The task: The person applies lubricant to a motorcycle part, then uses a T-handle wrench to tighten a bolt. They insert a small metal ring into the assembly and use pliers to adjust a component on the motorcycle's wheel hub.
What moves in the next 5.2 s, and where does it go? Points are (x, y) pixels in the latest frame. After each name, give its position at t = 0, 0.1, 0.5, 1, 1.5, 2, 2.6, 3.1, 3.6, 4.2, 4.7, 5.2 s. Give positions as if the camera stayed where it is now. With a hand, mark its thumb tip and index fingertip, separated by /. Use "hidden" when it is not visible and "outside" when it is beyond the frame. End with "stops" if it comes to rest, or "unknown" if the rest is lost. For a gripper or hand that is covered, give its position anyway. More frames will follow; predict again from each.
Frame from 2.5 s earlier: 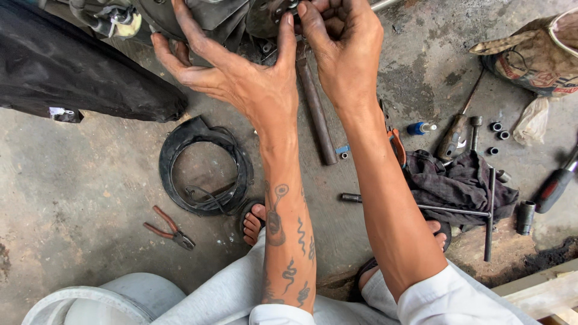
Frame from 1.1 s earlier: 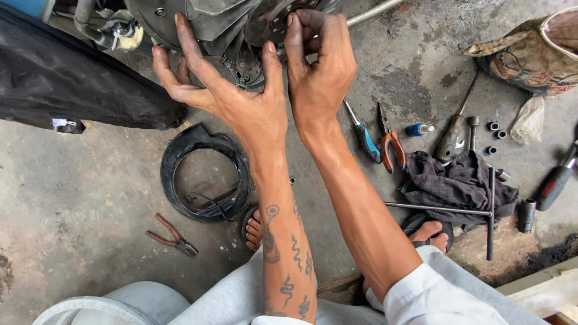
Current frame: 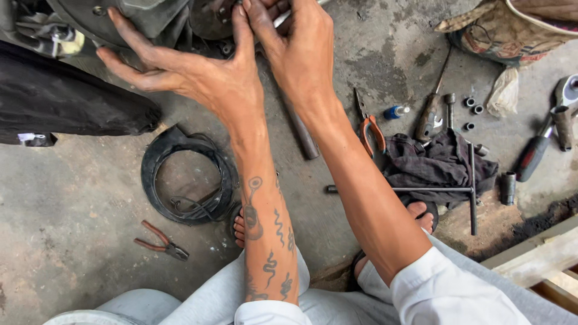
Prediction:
needle-nose pliers with orange and blue handles: (368, 124) (368, 124) (368, 124) (371, 129) (375, 134) (308, 101) (305, 76) (302, 67) (295, 57) (296, 57) (291, 68) (299, 69)
left hand: (234, 1)/(118, 21) (234, 2)/(122, 21) outside/(106, 15) (238, 6)/(99, 7) (235, 8)/(92, 8) (237, 2)/(99, 7) (237, 5)/(99, 6) (237, 6)/(101, 6) (237, 7)/(103, 9) (230, 18)/(136, 34) (242, 14)/(172, 35) (240, 12)/(172, 33)
right hand: (248, 3)/(259, 8) (254, 13)/(269, 7) (370, 151)/(395, 156) (379, 148)/(393, 146) (395, 157)/(389, 147) (300, 127)/(295, 124) (335, 130)/(300, 98) (342, 112)/(310, 79) (328, 106)/(303, 97) (321, 107)/(301, 92) (317, 120)/(291, 91) (329, 118)/(303, 101)

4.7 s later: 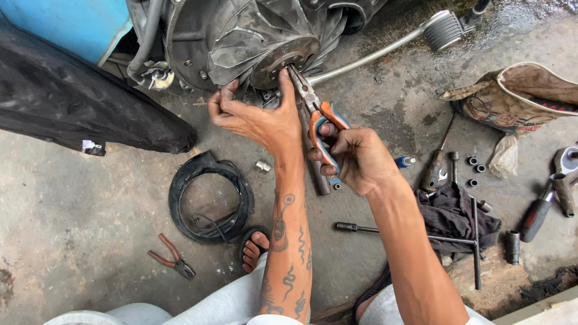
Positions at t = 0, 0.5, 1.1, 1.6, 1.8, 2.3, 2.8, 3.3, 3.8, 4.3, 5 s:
right hand: (334, 154)/(316, 130) (344, 154)/(324, 139) (340, 146)/(324, 134) (343, 148)/(325, 124) (340, 151)/(324, 133) (341, 147)/(323, 139) (341, 143)/(322, 129) (342, 156)/(324, 142) (343, 141)/(323, 135) (341, 137)/(322, 134) (343, 146)/(322, 138)

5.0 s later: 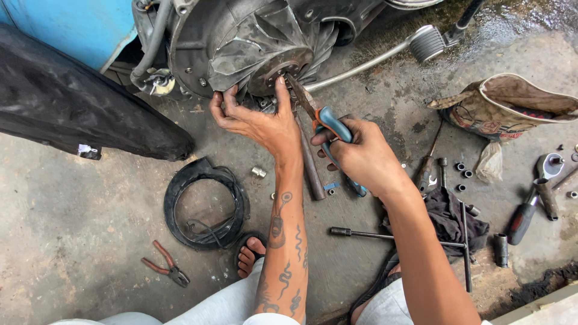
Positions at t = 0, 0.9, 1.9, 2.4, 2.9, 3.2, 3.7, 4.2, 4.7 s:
right hand: (334, 149)/(315, 141) (332, 146)/(311, 137) (331, 151)/(317, 136) (335, 150)/(316, 142) (330, 143)/(308, 139) (329, 146)/(314, 141) (329, 142)/(311, 137) (321, 160)/(307, 134) (329, 152)/(308, 141)

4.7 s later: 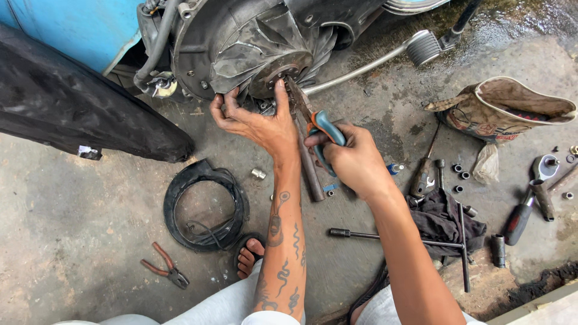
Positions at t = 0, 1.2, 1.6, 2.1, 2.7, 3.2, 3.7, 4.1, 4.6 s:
right hand: (328, 153)/(308, 142) (332, 156)/(316, 142) (330, 153)/(315, 140) (340, 150)/(318, 136) (333, 152)/(320, 133) (331, 155)/(314, 138) (329, 154)/(316, 130) (330, 161)/(313, 135) (326, 157)/(307, 137)

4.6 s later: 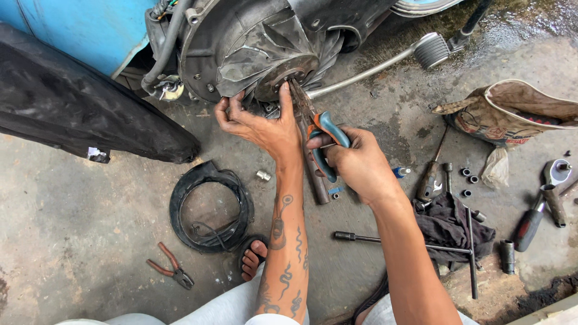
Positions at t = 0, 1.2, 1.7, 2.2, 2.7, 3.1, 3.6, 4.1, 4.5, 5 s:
right hand: (331, 160)/(312, 140) (329, 162)/(319, 138) (333, 162)/(317, 147) (336, 151)/(318, 143) (338, 148)/(318, 143) (329, 160)/(320, 140) (334, 157)/(317, 146) (336, 152)/(318, 144) (327, 160)/(316, 143) (334, 161)/(322, 145)

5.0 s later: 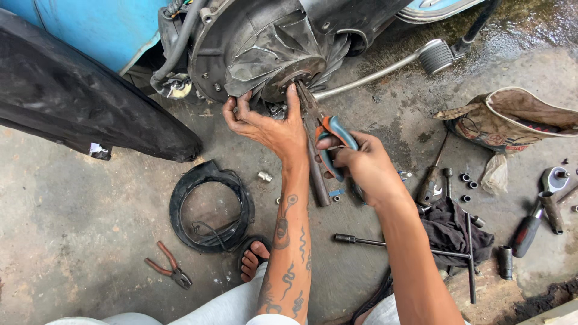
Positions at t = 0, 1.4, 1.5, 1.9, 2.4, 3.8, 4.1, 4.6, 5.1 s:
needle-nose pliers with orange and blue handles: (329, 125) (327, 122) (329, 126) (336, 126) (337, 131) (354, 168) (365, 166) (348, 156) (334, 131)
left hand: (292, 86)/(247, 92) (294, 85)/(248, 90) (293, 85)/(247, 91) (294, 85)/(247, 92) (294, 81)/(246, 91) (293, 82)/(245, 92) (297, 84)/(247, 93) (295, 82)/(241, 98) (294, 84)/(226, 108)
right hand: (338, 161)/(326, 145) (337, 162)/(323, 140) (336, 165)/(324, 148) (347, 160)/(330, 149) (349, 164)/(330, 152) (361, 193)/(348, 184) (369, 190)/(358, 180) (358, 187)/(340, 174) (351, 166)/(328, 152)

